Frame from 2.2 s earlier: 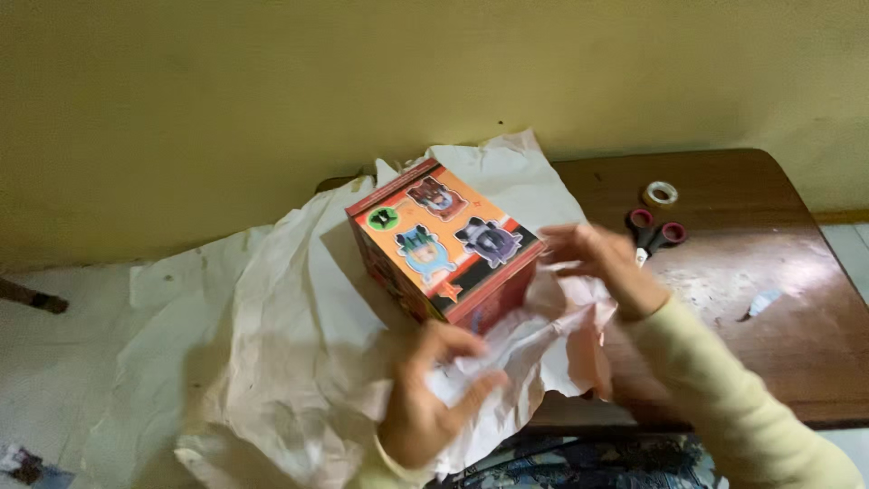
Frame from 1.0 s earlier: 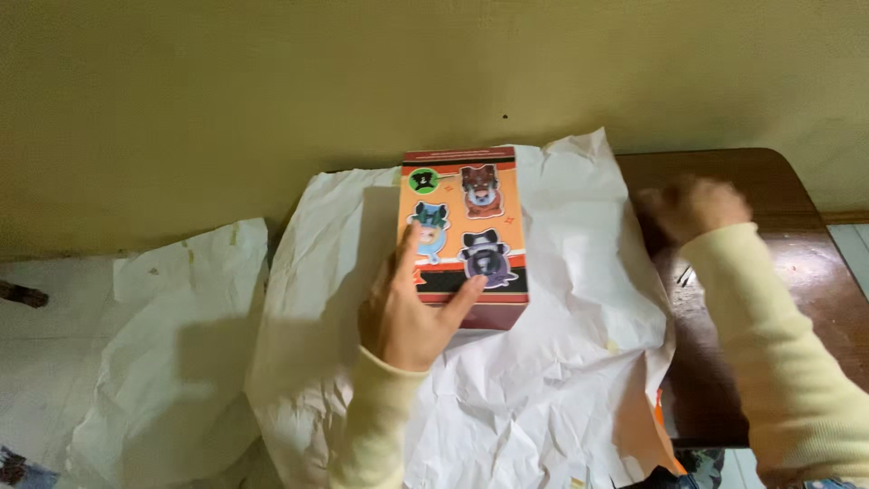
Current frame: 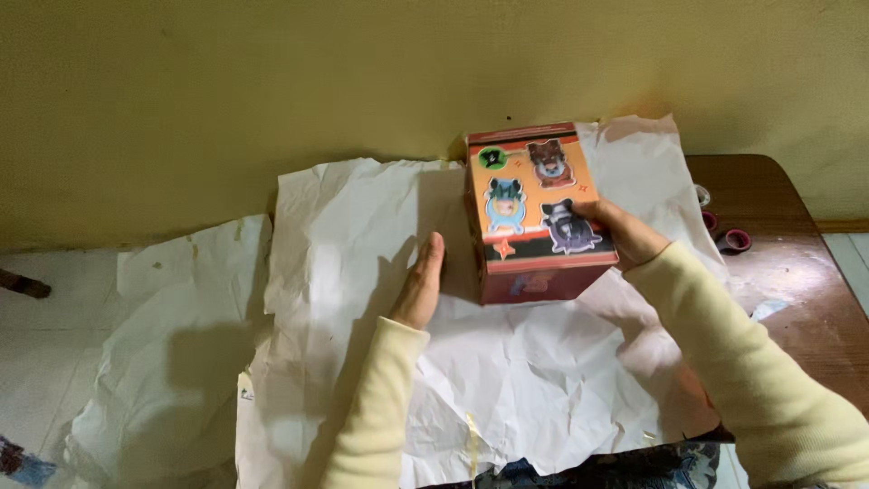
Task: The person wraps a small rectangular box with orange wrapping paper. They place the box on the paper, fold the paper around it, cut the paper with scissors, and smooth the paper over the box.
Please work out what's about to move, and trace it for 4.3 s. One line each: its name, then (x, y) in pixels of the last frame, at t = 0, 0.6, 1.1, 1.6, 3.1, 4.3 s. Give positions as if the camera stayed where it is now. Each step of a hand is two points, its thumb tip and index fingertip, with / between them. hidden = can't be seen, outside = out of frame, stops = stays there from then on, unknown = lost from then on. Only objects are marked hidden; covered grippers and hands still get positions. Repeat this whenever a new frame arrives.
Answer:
orange and red cartoon toy box: (535, 211) (503, 240) (505, 208) (508, 226) (515, 210) (523, 195)
orange wrapping paper with white back: (468, 319) (468, 319) (468, 319) (486, 328) (512, 316) (532, 292)
left hand: (437, 235)/(439, 229) (438, 237)/(462, 223) (439, 205)/(454, 204) (312, 228)/(275, 247) (515, 287)/(553, 213) (504, 265)/(518, 221)
right hand: (580, 201)/(562, 205) (549, 237)/(523, 250) (550, 202)/(528, 221) (618, 192)/(638, 166) (755, 211)/(732, 201) (538, 240)/(538, 264)

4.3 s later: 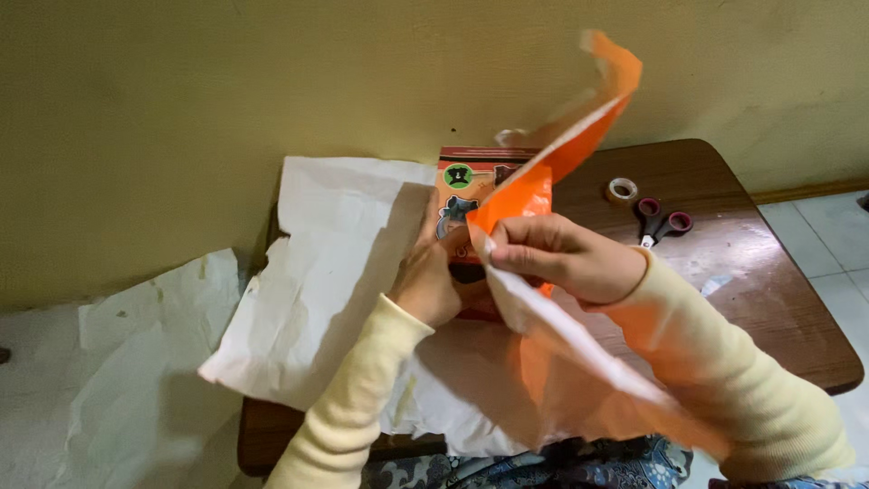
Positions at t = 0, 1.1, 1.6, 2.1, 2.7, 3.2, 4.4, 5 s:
orange and red cartoon toy box: (482, 204) (466, 191) (472, 200) hidden hidden hidden (477, 273) (445, 286)
orange wrapping paper with white back: (468, 319) (435, 275) (461, 274) (467, 272) (470, 272) (480, 269) (481, 371) (504, 351)
left hand: (468, 277)/(476, 232) (455, 339)/(437, 284) (436, 341)/(409, 287) (434, 338)/(405, 286) (434, 337)/(406, 284) (411, 288)/(404, 225) (314, 247)/(268, 222) (275, 231)/(261, 216)
right hand: (493, 253)/(496, 275) (569, 209)/(555, 135) (618, 221)/(609, 170) (607, 178)/(614, 183) (613, 178)/(605, 195) (688, 162)/(677, 157) (530, 266)/(513, 179) (648, 206)/(652, 193)

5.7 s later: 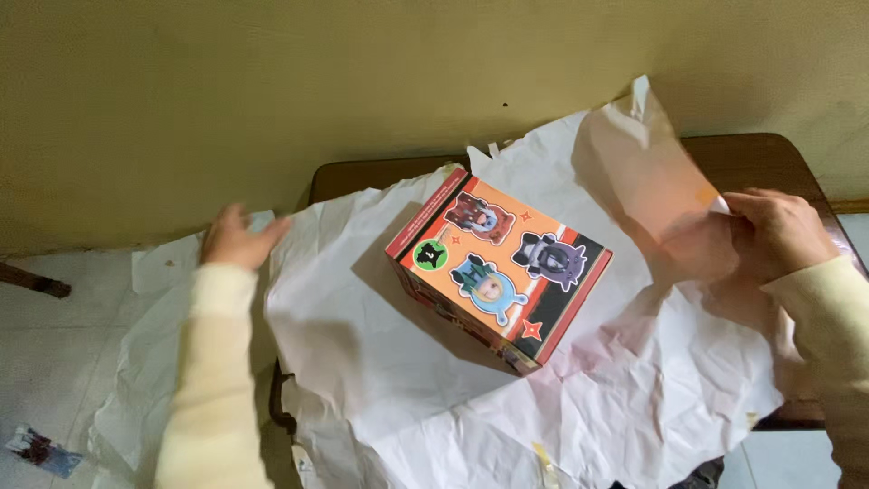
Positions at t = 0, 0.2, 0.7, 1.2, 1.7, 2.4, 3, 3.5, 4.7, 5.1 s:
orange and red cartoon toy box: (497, 269) (497, 269) (497, 269) (392, 242) (404, 244) (515, 223) (502, 225) (504, 231) (504, 196) (528, 193)
orange wrapping paper with white back: (543, 346) (552, 336) (453, 297) (432, 310) (504, 303) (504, 303) (504, 303) (513, 311) (514, 247) (508, 239)
left hand: (287, 223)/(238, 204) (398, 198)/(363, 178) (314, 236)/(296, 233) (299, 265)/(260, 240) (318, 191)/(341, 211) (424, 239)/(410, 200) (386, 255)/(380, 225) (466, 255)/(455, 205) (421, 225)/(406, 203) (487, 247)/(463, 217)
right hand: (728, 222)/(724, 211) (761, 233)/(736, 217) (659, 138)/(706, 66) (443, 272)/(427, 176) (570, 229)/(615, 173) (588, 174)/(576, 149) (554, 435)/(557, 377) (564, 423)/(536, 387) (564, 245)/(555, 227) (638, 217)/(609, 207)

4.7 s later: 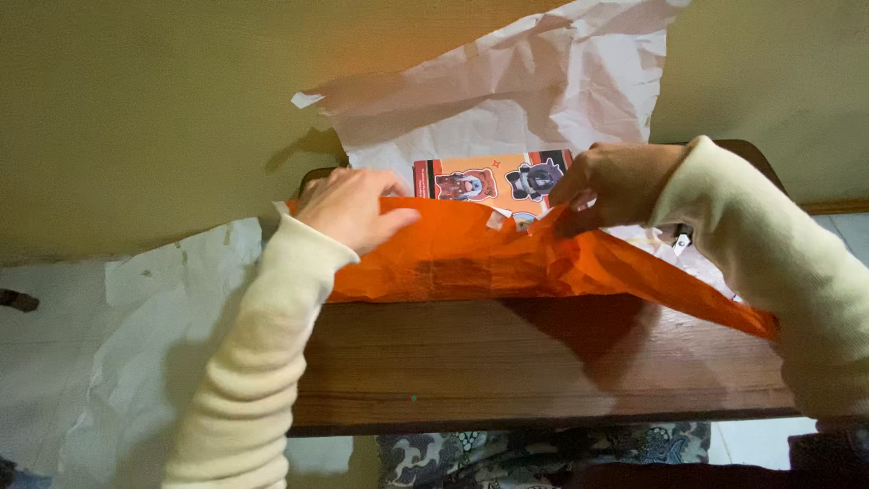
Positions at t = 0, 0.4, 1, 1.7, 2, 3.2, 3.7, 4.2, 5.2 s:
orange and red cartoon toy box: (492, 187) (514, 185) (514, 183) (517, 194) (517, 232) (497, 251) (528, 176) hidden hidden
orange wrapping paper with white back: (502, 238) (496, 230) (503, 228) (499, 233) (502, 261) (487, 278) (507, 228) (493, 216) (492, 216)
left hand: (411, 218)/(396, 198) (476, 238)/(452, 210) (476, 232)/(449, 216) (480, 235)/(458, 225) (472, 209)/(461, 175) (531, 405)/(538, 384) (458, 190)/(442, 184) (458, 194)/(441, 196) (437, 186)/(436, 193)
right hand: (551, 233)/(541, 216) (620, 202)/(592, 195) (658, 191)/(658, 199) (583, 253)/(579, 181) (583, 235)/(560, 185) (561, 318)/(499, 208) (737, 281)/(693, 248) (661, 158)/(645, 153) (532, 283)/(524, 188)

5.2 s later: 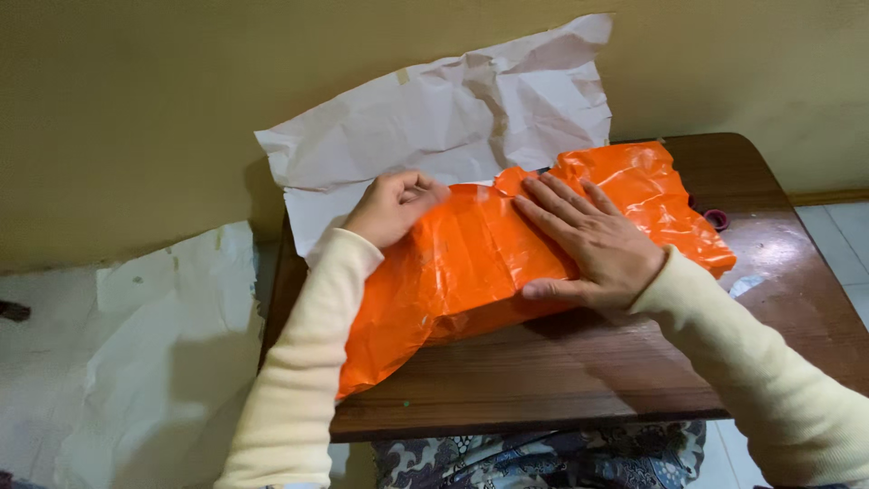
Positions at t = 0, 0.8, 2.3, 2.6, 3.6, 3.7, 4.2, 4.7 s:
orange and red cartoon toy box: hidden hidden (485, 207) (520, 255) (612, 271) (620, 279) (732, 131) (748, 125)
orange wrapping paper with white back: (489, 224) (474, 232) (475, 253) (469, 301) (469, 301) (469, 301) (500, 299) (430, 300)
left hand: (434, 191)/(433, 197) (416, 227)/(439, 217) (431, 262)/(438, 206) (464, 351)/(447, 206) (532, 339)/(531, 186) (517, 337)/(522, 199) (381, 193)/(308, 136) (249, 228)/(201, 217)
right hand: (529, 293)/(522, 195) (571, 214)/(574, 151) (593, 211)/(599, 191) (722, 288)/(683, 274) (753, 306)/(680, 154) (749, 293)/(700, 147) (745, 203)/(820, 143) (774, 171)/(789, 160)

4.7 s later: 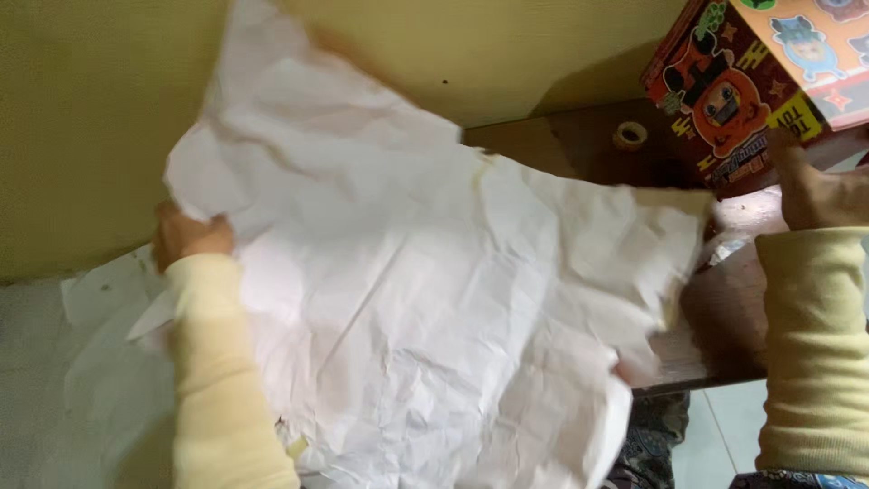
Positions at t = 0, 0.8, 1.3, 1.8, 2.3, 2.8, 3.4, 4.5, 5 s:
orange and red cartoon toy box: (760, 84) (756, 83) (630, 115) (627, 119) (627, 119) (627, 119) (627, 119) (789, 77) (786, 88)
orange wrapping paper with white back: (421, 285) (347, 299) (371, 305) (407, 297) (397, 301) (409, 325) (442, 273) (501, 256) (424, 247)
black and pink scissors: (711, 188) (711, 188) (711, 188) (706, 211) (700, 236) (718, 244) hidden hidden hidden
left hand: (225, 216)/(171, 206) (485, 238)/(437, 185) (551, 312)/(518, 249) (524, 407)/(553, 353) (515, 399)/(517, 360) (564, 480)/(578, 477) (463, 413)/(476, 384) (582, 407)/(556, 400) (396, 327)/(385, 315)
right hand: (780, 137)/(796, 124) (750, 153)/outside (597, 203)/(702, 121) (728, 215)/(704, 189) (709, 245)/(711, 217) (596, 223)/(571, 201) (645, 173)/(703, 79) (778, 132)/(826, 119) (682, 183)/(675, 159)

